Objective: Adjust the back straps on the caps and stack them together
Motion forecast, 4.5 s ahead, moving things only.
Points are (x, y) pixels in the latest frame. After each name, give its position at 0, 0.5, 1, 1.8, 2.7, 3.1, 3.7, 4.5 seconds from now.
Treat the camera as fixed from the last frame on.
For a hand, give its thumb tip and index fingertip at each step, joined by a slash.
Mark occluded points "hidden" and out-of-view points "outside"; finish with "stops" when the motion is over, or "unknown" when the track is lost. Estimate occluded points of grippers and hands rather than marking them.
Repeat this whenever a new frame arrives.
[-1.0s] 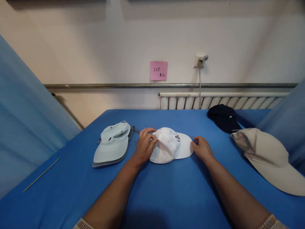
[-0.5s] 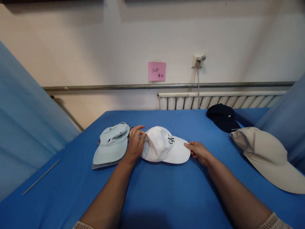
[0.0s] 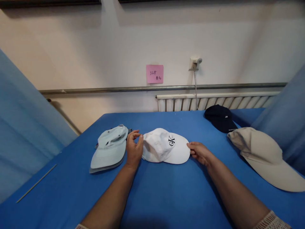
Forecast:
white CK logo cap: (164, 146) (184, 116) (194, 115) (195, 117) stops
light blue cap: (111, 146) (111, 146) (111, 146) (111, 146) (107, 145) (162, 144) (164, 147) (166, 148)
left hand: (141, 136)/(140, 136) (159, 147)/(160, 146) (158, 147)/(160, 147) (160, 152)/(163, 151) (118, 139)/(120, 136) (156, 147)/(160, 144) (167, 158)/(168, 149) (157, 146)/(157, 134)
right hand: (185, 144)/(188, 147) (196, 129)/(200, 132) (200, 125)/(202, 125) (200, 132)/(203, 130) (169, 159)/(167, 156) (190, 140)/(191, 136) (186, 143)/(184, 139) (169, 159)/(166, 161)

